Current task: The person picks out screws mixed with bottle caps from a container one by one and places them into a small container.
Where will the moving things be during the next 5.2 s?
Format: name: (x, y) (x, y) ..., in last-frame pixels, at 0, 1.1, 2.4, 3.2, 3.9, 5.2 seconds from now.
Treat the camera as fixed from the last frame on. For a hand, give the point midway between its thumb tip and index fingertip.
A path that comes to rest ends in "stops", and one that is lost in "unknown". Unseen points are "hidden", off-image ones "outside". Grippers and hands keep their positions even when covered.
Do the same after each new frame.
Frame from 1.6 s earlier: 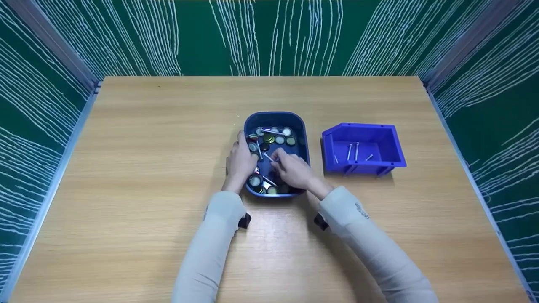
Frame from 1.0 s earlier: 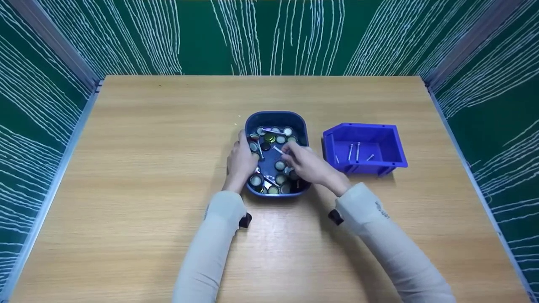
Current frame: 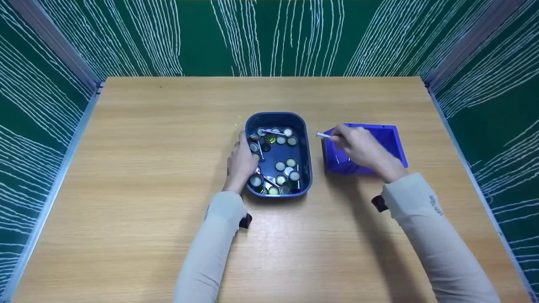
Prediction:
silver screw: (324, 136) (351, 146) hidden (365, 159) stops
silver screw: (271, 182) (271, 182) (271, 182) (271, 182) (269, 182) (273, 154)
right hand: (341, 136) (369, 146) (326, 136) (283, 164) (284, 180) (286, 161)

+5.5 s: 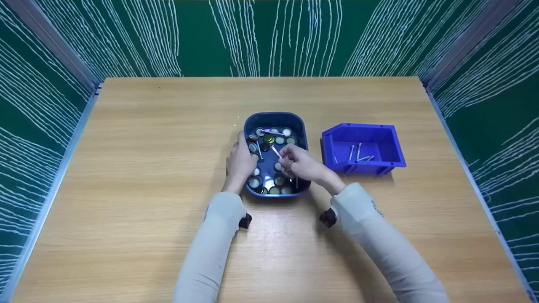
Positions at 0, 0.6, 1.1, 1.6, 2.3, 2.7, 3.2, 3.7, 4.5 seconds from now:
silver screw: (277, 152) (298, 141) (323, 131) (344, 131) (350, 139) (341, 154) stops
right hand: (290, 158) (311, 147) (335, 135) (357, 135) (366, 142) (366, 142) (353, 134) (320, 143) (300, 170)

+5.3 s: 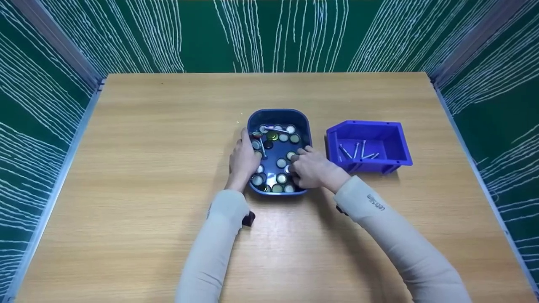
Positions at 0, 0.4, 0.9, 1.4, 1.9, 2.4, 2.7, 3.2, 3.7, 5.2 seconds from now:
silver screw: hidden hidden (283, 174) (283, 165) (280, 159) (278, 164) (280, 162) (292, 149) (309, 136) (356, 143)
right hand: (306, 175) (308, 175) (297, 166) (298, 165) (295, 162) (295, 163) (296, 161) (308, 149) (325, 137) (372, 144)

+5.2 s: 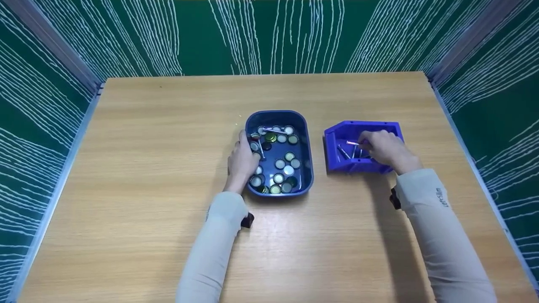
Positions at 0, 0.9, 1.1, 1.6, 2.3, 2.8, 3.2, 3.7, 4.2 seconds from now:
silver screw: (275, 131) (275, 131) (275, 131) (275, 131) (274, 130) (277, 134) (273, 145) (274, 148) (274, 150)
right hand: (370, 144) (352, 126) (337, 125) (301, 129) (287, 143) (289, 152) (293, 157) stops

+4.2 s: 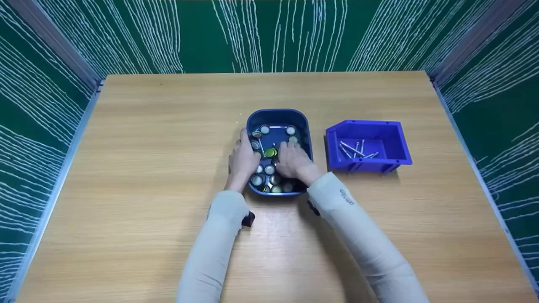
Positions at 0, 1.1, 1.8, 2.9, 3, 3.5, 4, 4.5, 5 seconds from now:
silver screw: (275, 149) (271, 152) (273, 152) (290, 129) (294, 128) (310, 122) (334, 117) (352, 124) (361, 134)
right hand: (293, 156) (291, 156) (293, 159) (304, 138) (307, 137) (324, 131) (347, 126) (366, 131) (377, 141)

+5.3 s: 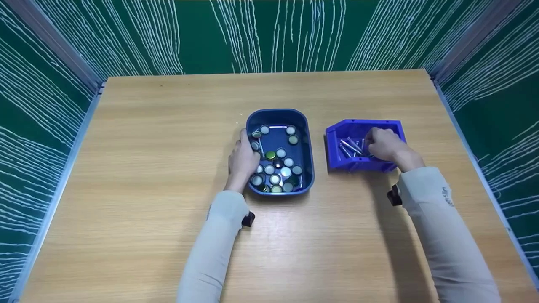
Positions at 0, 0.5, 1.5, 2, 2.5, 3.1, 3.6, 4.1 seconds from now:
right hand: (380, 144) (372, 134) (318, 127) (283, 146) (271, 157) (280, 160) (289, 158) (292, 157)

